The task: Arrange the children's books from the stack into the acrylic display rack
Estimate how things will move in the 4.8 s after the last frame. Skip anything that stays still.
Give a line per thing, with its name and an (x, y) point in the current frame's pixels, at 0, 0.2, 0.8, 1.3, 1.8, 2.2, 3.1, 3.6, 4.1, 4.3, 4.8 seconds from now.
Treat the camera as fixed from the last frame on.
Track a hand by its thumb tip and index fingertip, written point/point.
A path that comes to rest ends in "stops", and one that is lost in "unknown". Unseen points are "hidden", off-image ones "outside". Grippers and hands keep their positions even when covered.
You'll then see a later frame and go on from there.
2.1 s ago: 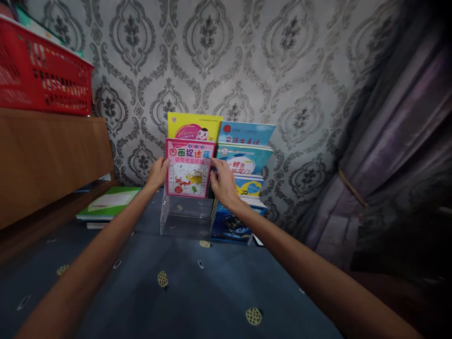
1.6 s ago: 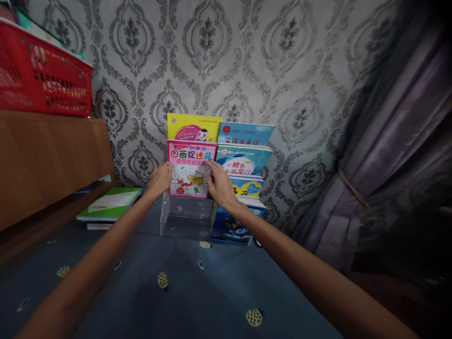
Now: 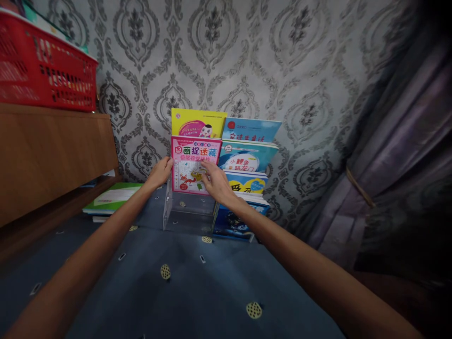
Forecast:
green picture puzzle book: (115, 197) (115, 197) (115, 197) (115, 197) (115, 198) (116, 199) (117, 214) (124, 224) (141, 258) (150, 276) (163, 284)
left hand: (172, 159)/(173, 167) (172, 160)/(173, 167) (157, 190)/(160, 191) (145, 215)/(150, 215) (128, 215)/(125, 203) (124, 215)/(120, 203) (132, 226)/(134, 220) (122, 241)/(130, 226) unknown
right hand: (202, 174)/(196, 162) (202, 176)/(195, 165) (184, 254)/(174, 242) (185, 266)/(175, 258) (182, 267)/(172, 262) (182, 267)/(171, 264) (182, 267)/(171, 264) (181, 268)/(173, 260) (181, 262)/(176, 248) (180, 264)/(177, 249) (196, 265)/(192, 250)

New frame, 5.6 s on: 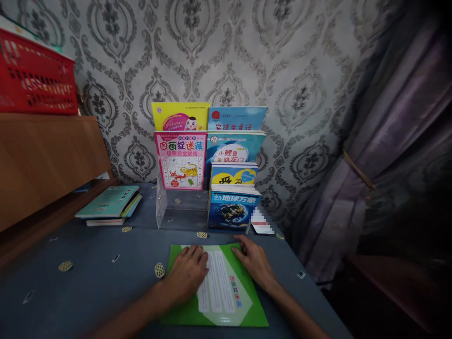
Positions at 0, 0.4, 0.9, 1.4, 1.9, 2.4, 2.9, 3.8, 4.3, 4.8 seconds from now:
green picture puzzle book: (213, 282) (208, 282) (208, 282) (209, 282) (210, 284) (210, 283) (209, 281) (210, 278) (204, 280) (207, 279)
left hand: (204, 269)/(207, 257) (204, 268)/(208, 254) (199, 264)/(203, 255) (187, 250)/(190, 250) (184, 248)/(185, 250) (183, 241)/(186, 244) (184, 240)/(186, 247) (188, 257)/(194, 254) (216, 299)/(226, 294) unknown
right hand: (234, 247)/(231, 239) (211, 267)/(204, 252) (212, 270)/(215, 248) (222, 263)/(221, 249) (221, 270)/(213, 257) (170, 305)/(160, 296) (199, 267)/(189, 253) (227, 283)/(220, 260) (230, 281)/(221, 261) (245, 266)/(229, 266)

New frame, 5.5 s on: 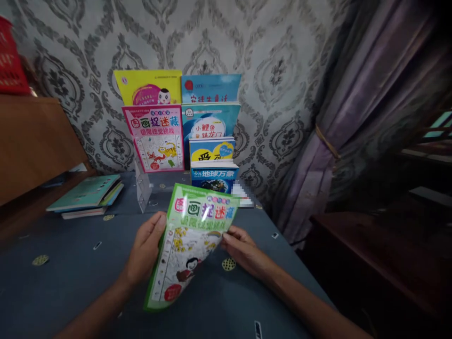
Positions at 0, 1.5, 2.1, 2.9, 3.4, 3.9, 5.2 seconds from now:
green picture puzzle book: (192, 243) (202, 267) (202, 268) (200, 265) (201, 268) (202, 269) (190, 283)
left hand: (171, 216)/(174, 228) (174, 238)/(176, 232) (174, 238)/(178, 231) (213, 262)/(221, 251) (236, 332)/(254, 321) (234, 335)/(243, 315) (193, 268)/(188, 270)
right hand: (225, 234)/(212, 231) (209, 239)/(202, 231) (190, 234)/(181, 224) (214, 228)/(204, 218) (215, 230)/(204, 219) (215, 230)/(205, 220) (215, 229)/(206, 227)

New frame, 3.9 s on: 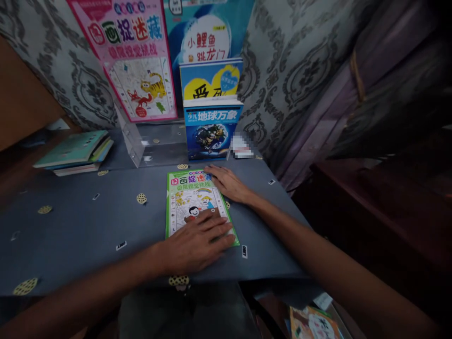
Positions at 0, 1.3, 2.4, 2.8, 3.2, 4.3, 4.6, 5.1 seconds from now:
green picture puzzle book: (198, 210) (187, 221) (170, 219) (170, 220) (171, 222) (179, 209) stops
left hand: (225, 254)/(234, 240) (189, 209)/(184, 211) (209, 200)/(203, 197) (209, 198)/(203, 197) (209, 198)/(204, 193) (196, 242)/(198, 213) (203, 257)/(202, 224) (201, 249)/(202, 233)
right hand: (212, 178)/(202, 171) (212, 176)/(203, 175) (216, 172)/(207, 171) (218, 174)/(210, 172) (212, 181)/(207, 175) (199, 169)/(193, 165) (200, 169)/(194, 166) (200, 205)/(192, 202)

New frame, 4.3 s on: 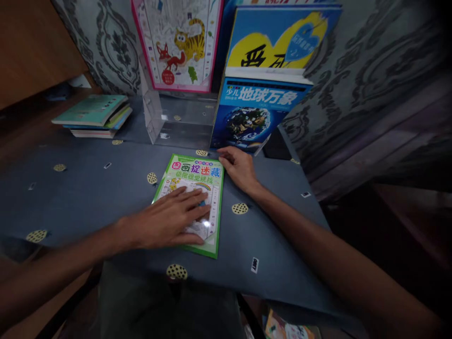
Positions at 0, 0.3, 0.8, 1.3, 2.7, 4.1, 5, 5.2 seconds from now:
green picture puzzle book: (189, 200) (187, 199) (187, 199) (186, 201) (187, 202) (169, 200) (182, 191) (180, 192)
left hand: (203, 241)/(211, 210) (208, 259)/(213, 224) (208, 252)/(212, 234) (205, 256)/(212, 233) (176, 171)/(179, 163) (215, 185)/(210, 184) (166, 169)/(166, 166) (166, 169)/(166, 165)
right hand: (221, 159)/(215, 153) (222, 160)/(216, 155) (215, 202)/(206, 196) (211, 238)/(198, 206) (206, 190)/(207, 169) (237, 165)/(227, 161) (206, 175)/(200, 166) (193, 189)/(188, 175)

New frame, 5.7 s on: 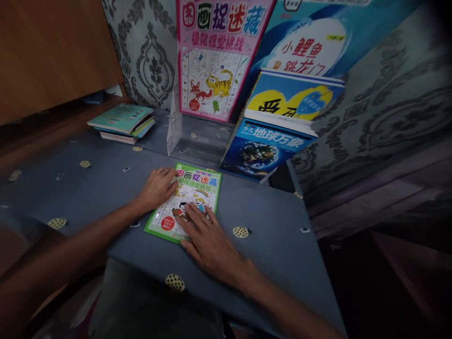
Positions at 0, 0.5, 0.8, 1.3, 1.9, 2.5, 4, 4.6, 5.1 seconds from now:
green picture puzzle book: (186, 202) (189, 202) (190, 207) (193, 206) (189, 204) (181, 170) (199, 43) (208, 17) (211, 40)
left hand: (177, 181)/(179, 177) (182, 181)/(182, 176) (184, 187)/(188, 180) (179, 182)/(187, 172) (176, 172)/(182, 167) (161, 140)/(169, 141) (159, 70)/(154, 64) (173, 46)/(170, 35) (177, 59)/(178, 47)
right hand: (180, 241)/(172, 215) (182, 243)/(178, 215) (211, 209)/(217, 190) (216, 211)/(213, 205) (214, 221)/(207, 208) (205, 181)/(197, 171) (230, 77)/(220, 64) (241, 47)/(234, 21) unknown

